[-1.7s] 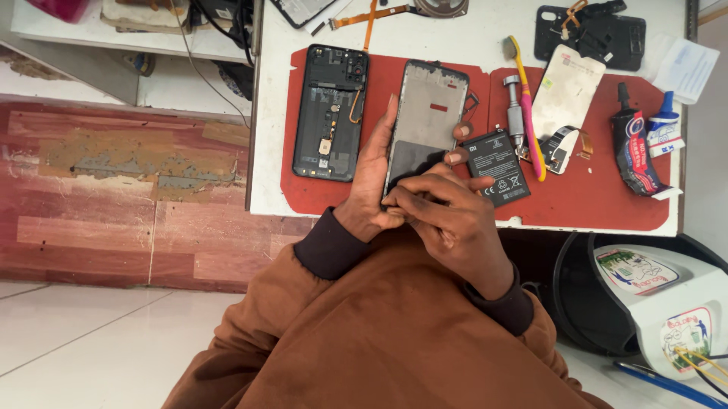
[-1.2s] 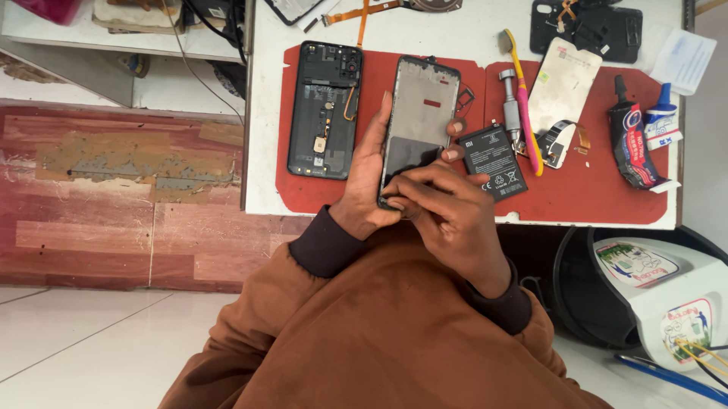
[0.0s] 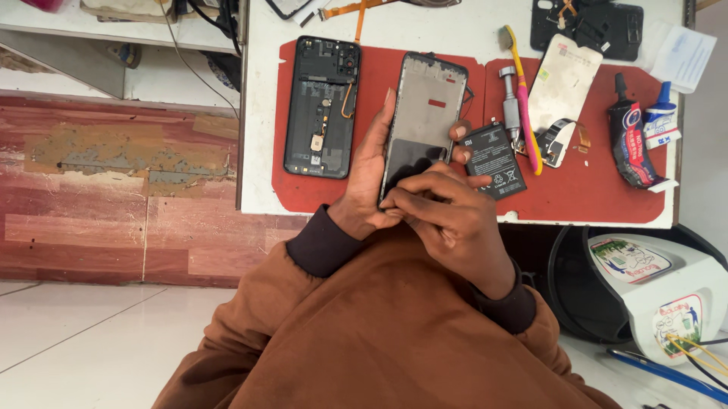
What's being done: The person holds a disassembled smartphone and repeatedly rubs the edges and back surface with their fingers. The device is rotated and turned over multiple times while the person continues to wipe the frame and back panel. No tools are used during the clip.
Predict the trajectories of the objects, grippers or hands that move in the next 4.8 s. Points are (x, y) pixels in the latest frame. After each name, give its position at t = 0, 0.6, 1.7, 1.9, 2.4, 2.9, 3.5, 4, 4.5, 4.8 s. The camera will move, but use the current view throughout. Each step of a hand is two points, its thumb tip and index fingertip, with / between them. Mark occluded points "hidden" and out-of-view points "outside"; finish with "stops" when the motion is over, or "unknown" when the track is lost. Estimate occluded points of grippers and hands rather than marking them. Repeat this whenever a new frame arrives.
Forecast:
left hand: (384, 96)/(453, 112) (383, 94)/(452, 110) (382, 95)/(452, 111) (382, 94)/(450, 112) (380, 95)/(448, 111) (386, 95)/(455, 113) (387, 95)/(453, 112) (395, 91)/(463, 111) (398, 96)/(464, 119) (399, 92)/(473, 106)
right hand: (397, 207)/(393, 194) (394, 202)/(392, 190) (389, 201)/(390, 188) (388, 204)/(388, 189) (399, 208)/(386, 195) (397, 198)/(389, 186) (392, 206)/(386, 196) (404, 208)/(384, 198) (410, 206)/(391, 198) (454, 199)/(440, 185)

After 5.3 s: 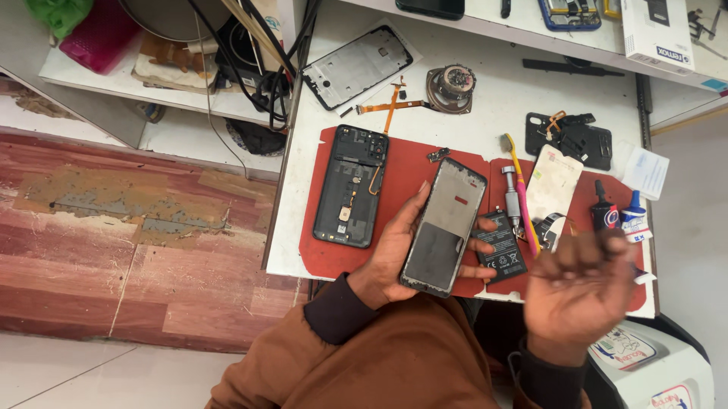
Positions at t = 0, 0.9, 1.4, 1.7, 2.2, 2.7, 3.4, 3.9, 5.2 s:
grey and black smartphone frame: (444, 227) (450, 237) (474, 224) (480, 233) (483, 235) (479, 239) stops
left hand: (420, 184)/(482, 197) (417, 195)/(470, 186) (483, 268)/(451, 160) (481, 273)/(455, 168) (480, 267)/(461, 173) (468, 266)/(463, 211) stops
right hand: (628, 256)/(609, 264) (531, 241)/(522, 251) (541, 230)/(552, 221) (513, 224)/(508, 210) (445, 223)/(455, 206) (435, 227)/(442, 212) (441, 229)/(445, 214) stops

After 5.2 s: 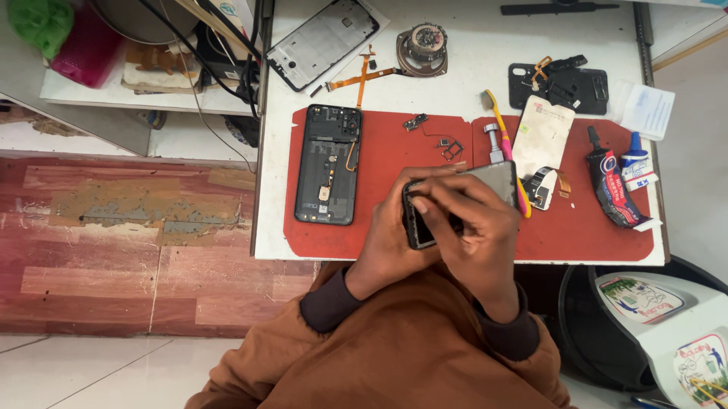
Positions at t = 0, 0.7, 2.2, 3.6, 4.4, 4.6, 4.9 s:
grey and black smartphone frame: (461, 204) (465, 209) (465, 216) stops
left hand: (459, 236)/(441, 178) (460, 239)/(445, 180) (458, 241)/(437, 190) (458, 250)/(437, 188) (460, 246)/(442, 189) stops

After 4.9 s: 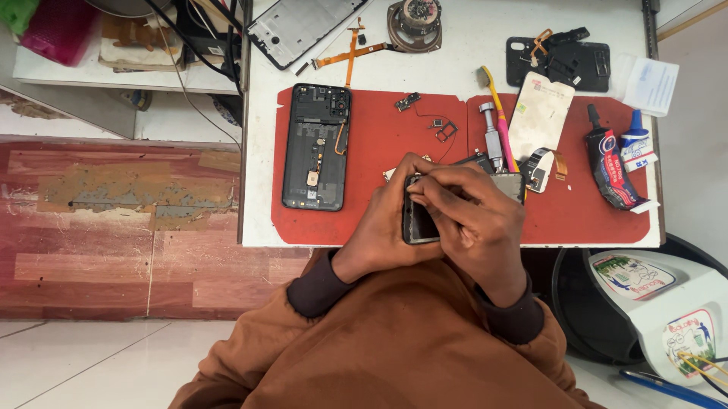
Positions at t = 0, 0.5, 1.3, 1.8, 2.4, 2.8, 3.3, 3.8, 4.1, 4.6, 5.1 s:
left hand: (452, 234)/(434, 175) (449, 238)/(436, 179) (448, 237)/(432, 178) (445, 240)/(434, 180) (445, 243)/(435, 181) (446, 244)/(434, 179) (447, 247)/(435, 184) (456, 255)/(441, 187) (456, 262)/(454, 172) (453, 244)/(453, 179) (457, 242)/(453, 177)
right hand: (419, 193)/(420, 179) (425, 187)/(434, 168) (423, 194)/(420, 181) (423, 196)/(423, 182) (422, 202)/(422, 190) (424, 200)/(426, 185) (422, 204)/(424, 191) (453, 203)/(458, 188) (497, 192)/(512, 177) (427, 191)/(440, 169) (428, 189)/(439, 168)

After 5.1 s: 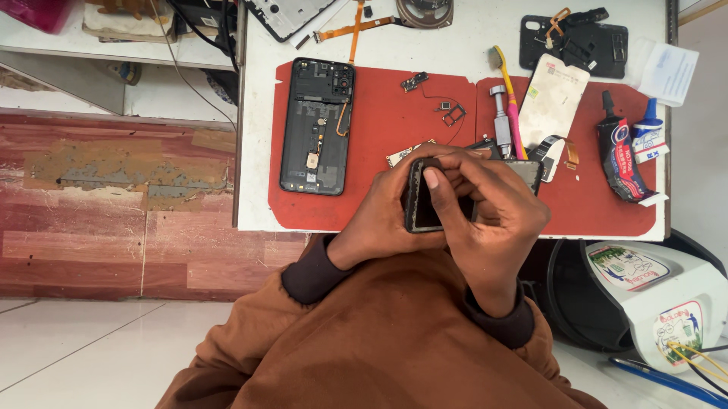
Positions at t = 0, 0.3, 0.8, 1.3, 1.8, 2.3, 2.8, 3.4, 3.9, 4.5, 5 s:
left hand: (463, 231)/(462, 161) (463, 231)/(459, 167) (463, 228)/(461, 162) (460, 209)/(458, 150) (458, 215)/(451, 152) (465, 220)/(459, 148) (463, 214)/(461, 150) (465, 221)/(461, 150) (457, 237)/(460, 163) (467, 225)/(467, 155) (463, 229)/(455, 138)
right hand: (435, 174)/(448, 151) (434, 173)/(449, 151) (429, 171)/(446, 152) (429, 164)/(446, 150) (431, 163)/(443, 155) (443, 163)/(460, 149) (429, 169)/(445, 156) (429, 176)/(440, 159) (437, 182)/(445, 166) (431, 176)/(448, 161) (451, 170)/(470, 155)

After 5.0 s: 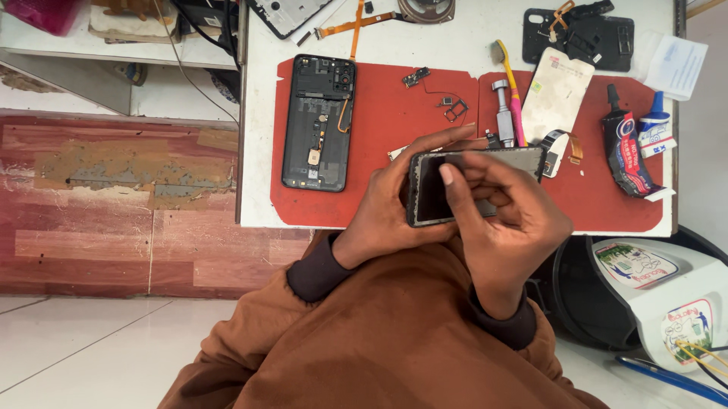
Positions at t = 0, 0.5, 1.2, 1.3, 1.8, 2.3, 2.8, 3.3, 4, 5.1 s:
grey and black smartphone frame: (475, 185) (476, 194) (473, 197) (473, 197) (471, 196) (471, 198) (471, 204) (469, 206) (472, 206) (468, 214)
left hand: (464, 227)/(456, 135) (467, 231)/(458, 140) (450, 234)/(451, 127) (450, 235)/(452, 130) (459, 237)/(459, 142) (459, 237)/(459, 163) (459, 243)/(450, 174) (456, 244)/(450, 175) (464, 240)/(446, 183) (456, 254)/(453, 184)
right hand: (452, 167)/(472, 152) (425, 179)/(438, 161) (428, 187)/(434, 165) (427, 188)/(433, 167) (428, 198)/(427, 184) (429, 201)/(428, 185) (423, 224)/(422, 205) (428, 233)/(420, 219) (426, 219)/(428, 201) (428, 240)/(420, 224)

